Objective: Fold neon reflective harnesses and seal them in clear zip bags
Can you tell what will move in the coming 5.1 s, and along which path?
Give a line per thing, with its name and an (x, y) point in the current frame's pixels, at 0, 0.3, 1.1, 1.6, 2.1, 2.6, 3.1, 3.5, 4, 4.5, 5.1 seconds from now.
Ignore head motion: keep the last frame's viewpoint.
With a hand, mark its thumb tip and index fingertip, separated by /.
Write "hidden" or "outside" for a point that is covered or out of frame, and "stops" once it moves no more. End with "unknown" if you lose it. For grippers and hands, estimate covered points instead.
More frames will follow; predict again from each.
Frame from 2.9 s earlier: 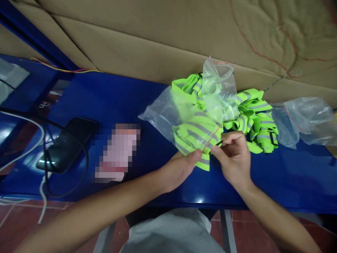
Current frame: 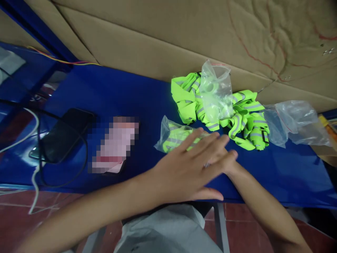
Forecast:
folded neon reflective harness: hidden (195, 159) (194, 157) (190, 173) (184, 155) (186, 156) (189, 161) (191, 166) (192, 172) (193, 176) (194, 182)
clear zip bag: hidden (199, 159) (200, 159) (191, 167) (186, 148) (187, 149) (191, 154) (192, 158) (193, 164) (194, 168) (195, 174)
left hand: (220, 192)/(233, 153) (204, 174)/(206, 139) (203, 171)/(211, 144) (199, 144)/(197, 148) (181, 120)/(191, 133) (179, 119)/(192, 136) (186, 127)/(195, 137) (191, 131)/(200, 141) (196, 138)/(203, 145) (201, 149)/(204, 146) (203, 155)/(206, 154)

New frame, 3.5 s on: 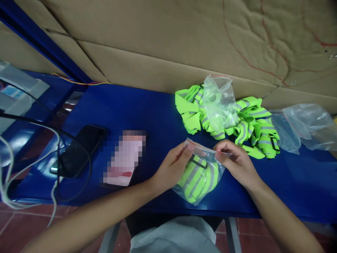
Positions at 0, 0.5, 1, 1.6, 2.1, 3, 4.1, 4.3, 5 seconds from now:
folded neon reflective harness: (198, 180) (200, 186) (201, 190) (202, 197) (202, 204) (194, 155) (156, 115) stops
clear zip bag: (199, 173) (201, 179) (202, 183) (203, 190) (204, 196) (195, 149) (151, 110) stops
clear zip bag: (220, 103) (220, 103) (220, 103) (220, 103) (220, 103) (220, 103) (235, 120) (274, 117) (277, 119)
neon reflective harness with black buckle: (190, 108) (190, 108) (190, 108) (190, 108) (190, 108) (190, 108) (190, 108) (201, 112) (194, 122)
left hand: (196, 144)/(206, 153) (202, 151)/(209, 156) (208, 162)/(211, 156) (210, 167)/(213, 165) (212, 175)/(215, 160) (192, 149)/(191, 127) (183, 129)/(193, 105) (197, 135)/(196, 113) (195, 165)/(200, 145)
right hand: (214, 153)/(218, 157) (213, 160)/(215, 163) (212, 163)/(214, 165) (208, 166)/(210, 167) (207, 165)/(210, 170) (225, 141)/(226, 133) (257, 136)/(258, 126) (282, 131)/(283, 118) (219, 144)/(224, 130)

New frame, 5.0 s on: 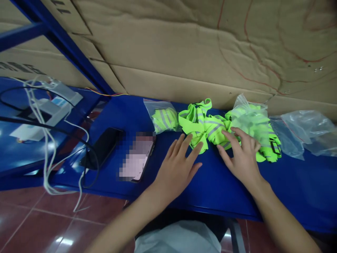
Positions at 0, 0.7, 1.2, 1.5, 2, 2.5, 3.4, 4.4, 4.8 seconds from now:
neon reflective harness with black buckle: (197, 125) (197, 125) (197, 122) (197, 128) (202, 145) (213, 151) (206, 160) (214, 170) (218, 176)
left hand: (198, 163)/(202, 145) (186, 178)/(182, 152) (194, 145)/(197, 131) (180, 127)/(187, 122) (188, 131)/(189, 140) (210, 172)/(205, 124) (195, 134)/(208, 146) (204, 137)/(206, 138) (206, 143)/(207, 145)
right hand: (220, 146)/(224, 133) (210, 153)/(204, 141) (215, 151)/(207, 146) (219, 144)/(224, 127) (208, 163)/(214, 138) (216, 161)/(213, 145) (221, 160)/(222, 145) (227, 149)/(229, 134) (222, 153)/(227, 155)

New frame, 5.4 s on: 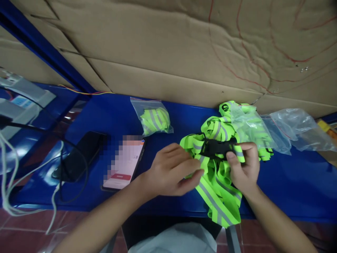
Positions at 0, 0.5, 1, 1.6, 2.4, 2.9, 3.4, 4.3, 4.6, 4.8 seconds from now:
neon reflective harness with black buckle: (215, 176) (209, 183) (210, 186) (211, 182) (200, 149) (196, 174) (211, 164) (212, 167) (219, 173) (220, 170)
left hand: (201, 176)/(202, 171) (202, 162)/(204, 151) (199, 164)/(199, 160) (198, 170)/(199, 157) outside/(7, 112) outside/(3, 114) (71, 130)/(72, 115) (83, 126)/(77, 117) (180, 158)/(188, 156) (195, 163)/(203, 161)
right hand: (228, 152)/(234, 152) (211, 164)/(217, 157) (203, 169)/(199, 152) (215, 165)/(219, 147) unknown

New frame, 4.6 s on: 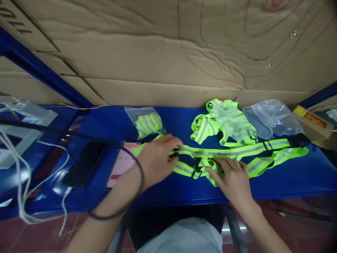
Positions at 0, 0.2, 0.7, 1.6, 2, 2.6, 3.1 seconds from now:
neon reflective harness with black buckle: (208, 162) (210, 160) (212, 156) (213, 158) (209, 162) (203, 152) (203, 158)
left hand: (171, 152)/(178, 149) (188, 157)/(195, 154) (176, 139)/(180, 140) (176, 151)/(185, 147) (171, 151)/(178, 145) (86, 121)/(85, 129) (97, 145)/(84, 135)
right hand: (210, 169)/(215, 162) (208, 171)/(209, 167) (208, 191)/(200, 182) (205, 188)/(208, 168) (227, 194)/(216, 184) (216, 181)/(211, 167) (222, 176)/(220, 162)

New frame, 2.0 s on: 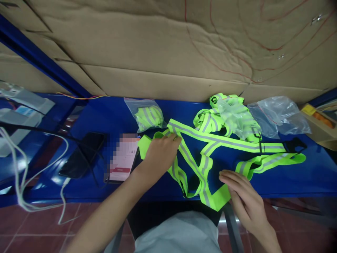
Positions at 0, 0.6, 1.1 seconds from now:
neon reflective harness with black buckle: (211, 158) (205, 148) (206, 155)
left hand: (171, 146)/(179, 140) (79, 109)/(79, 119) (92, 137)/(79, 125)
right hand: (228, 192)/(217, 182) (216, 178)/(212, 164) (224, 173)/(221, 159)

